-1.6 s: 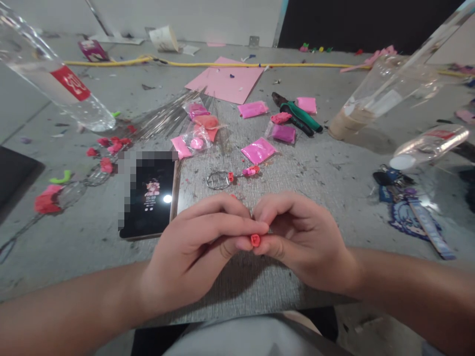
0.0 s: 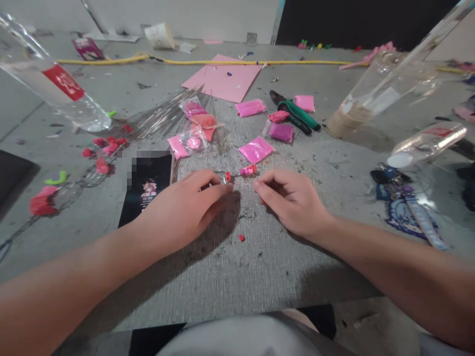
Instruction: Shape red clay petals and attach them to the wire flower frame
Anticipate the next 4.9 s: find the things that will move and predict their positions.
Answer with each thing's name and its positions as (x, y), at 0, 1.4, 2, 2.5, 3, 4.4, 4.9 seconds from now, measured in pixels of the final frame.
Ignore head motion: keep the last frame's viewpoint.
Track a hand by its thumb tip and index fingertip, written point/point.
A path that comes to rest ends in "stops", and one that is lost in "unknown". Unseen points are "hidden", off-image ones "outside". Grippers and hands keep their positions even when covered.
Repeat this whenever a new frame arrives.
left hand: (220, 203)/(232, 194) (227, 204)/(232, 198) (238, 206)/(243, 206) (244, 213)/(245, 212) (231, 210)/(241, 208) (245, 215)/(246, 217) (244, 213)/(245, 222)
right hand: (254, 186)/(259, 199) (247, 196)/(254, 205) (245, 208)/(242, 208) (247, 215)/(248, 219) (250, 194)/(253, 204) (253, 217)/(240, 222) (247, 220)/(237, 222)

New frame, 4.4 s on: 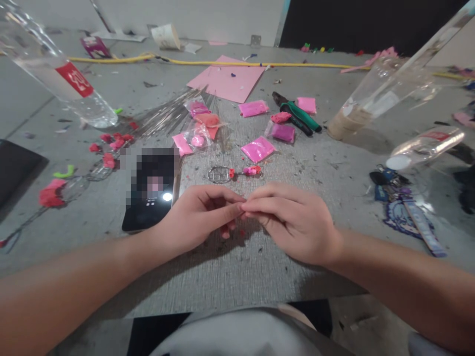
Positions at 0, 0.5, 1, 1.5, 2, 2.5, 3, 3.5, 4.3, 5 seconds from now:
small red clay rose: (243, 233) (243, 233) (243, 233) hidden hidden hidden hidden (243, 235) (243, 219) (252, 211)
red clay petal: hidden hidden hidden hidden (242, 218) (247, 223) (259, 187) (264, 194) (274, 208) (259, 216)
left hand: (247, 210)/(248, 213) (246, 208)/(247, 218) (245, 211)/(245, 220) (245, 216)/(243, 225) (243, 225)/(243, 229) (242, 223)/(243, 230) (233, 233)/(249, 230) (239, 233)/(246, 237) (243, 225)/(248, 220) (255, 218)/(257, 207)
right hand: (255, 212)/(243, 216) (249, 214)/(240, 216) (249, 215)/(240, 215) (248, 218)/(238, 219) (246, 223)/(246, 222) (244, 226)/(250, 212) (257, 187)/(261, 191) (256, 184)/(262, 193) (272, 211)/(267, 227) (258, 224)/(260, 241)

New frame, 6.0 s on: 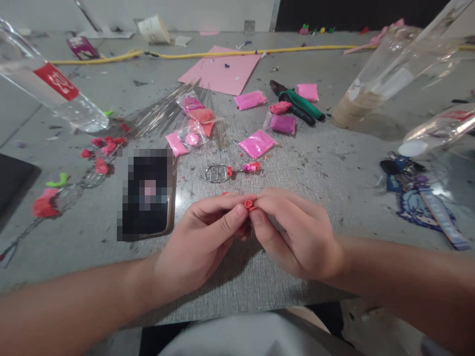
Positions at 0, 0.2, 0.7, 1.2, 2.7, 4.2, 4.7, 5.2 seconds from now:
small red clay rose: (249, 204) (250, 205) (252, 211) (253, 228) (244, 218) stops
left hand: (252, 211)/(254, 202) (252, 210)/(255, 200) (256, 221)/(259, 208) (253, 231)/(263, 226) (219, 198)/(238, 194) (248, 217)/(245, 219) (235, 202)/(245, 197) (240, 205)/(244, 211)
right hand: (253, 218)/(255, 233) (254, 217)/(255, 233) (256, 220)/(265, 242) (254, 237)/(273, 254) (270, 177)/(284, 202) (256, 212)/(260, 219) (250, 195)/(246, 197) (249, 215)/(248, 217)

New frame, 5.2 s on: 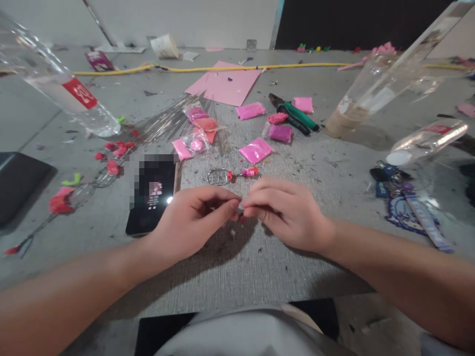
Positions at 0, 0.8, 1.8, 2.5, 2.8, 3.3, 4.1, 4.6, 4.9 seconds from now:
small red clay rose: (242, 219) hidden hidden hidden hidden (243, 214) (243, 226) stops
red clay petal: hidden hidden (240, 223) (253, 187) (254, 186) (267, 184) (254, 233) stops
left hand: (239, 204)/(242, 210) (244, 213)/(243, 226) (238, 232)/(232, 241) (237, 220)/(243, 214) (244, 226)/(244, 219) (242, 221)/(247, 215) (247, 238)/(243, 226) (248, 241)/(243, 230) (248, 243)/(242, 231)
right hand: (246, 212)/(246, 215) (248, 226)/(242, 228) (242, 232)/(238, 227) (251, 190)/(256, 188) (254, 187)/(260, 190) (265, 184)/(263, 191) (255, 239)/(249, 251) stops

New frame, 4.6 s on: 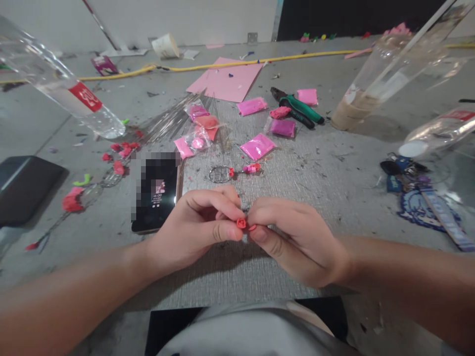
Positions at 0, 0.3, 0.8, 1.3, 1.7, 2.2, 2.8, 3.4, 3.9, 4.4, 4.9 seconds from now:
small red clay rose: (241, 223) (241, 225) (243, 225) (245, 225) (247, 227) (247, 228) (244, 224) (238, 214) stops
small red clay lump: (235, 196) (235, 196) (235, 196) (235, 196) (235, 196) (235, 196) (235, 196) (235, 196) (234, 198) (241, 197) (245, 203)
left hand: (246, 238)/(241, 226) (246, 239)/(239, 228) (247, 240)/(242, 223) (247, 240)/(243, 223) (246, 236)/(251, 222) (244, 230)/(254, 225) (238, 221)/(248, 225) (234, 210)/(242, 215) (229, 197)/(240, 195) (244, 202)/(245, 202) (246, 209)/(246, 208)
right hand: (253, 236)/(247, 245) (251, 239)/(247, 248) (250, 238)/(247, 249) (251, 237)/(248, 243) (251, 239)/(256, 249) (246, 245)/(256, 249) (271, 189)/(270, 211) (268, 191)/(266, 211) (261, 189)/(265, 207) (247, 201)/(242, 200) (249, 208)/(251, 210)

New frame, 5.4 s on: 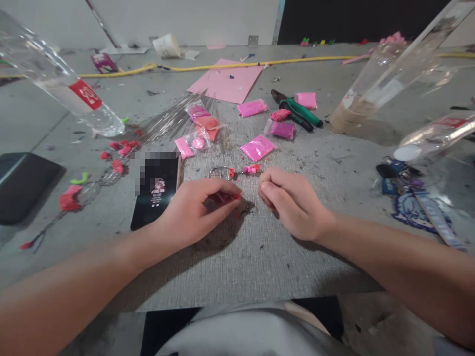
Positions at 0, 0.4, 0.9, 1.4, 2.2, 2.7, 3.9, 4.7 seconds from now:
small red clay rose: (238, 214) (238, 214) (238, 214) hidden hidden hidden (244, 206) (247, 203)
red clay petal: hidden (247, 196) hidden hidden (245, 215) (260, 190) hidden hidden
left hand: (240, 203)/(243, 201) (234, 202)/(241, 198) (240, 196)/(239, 201) (249, 212)/(237, 229) (237, 220)/(238, 228) (235, 218)/(247, 213) (244, 211)/(251, 207) (248, 212)/(252, 203)
right hand: (264, 185)/(270, 204) (247, 199)/(247, 201) (247, 203)/(247, 205) (246, 223)/(237, 216) (245, 227)/(248, 212) (260, 196)/(260, 193) (258, 210)/(257, 222) (252, 216)/(259, 233)

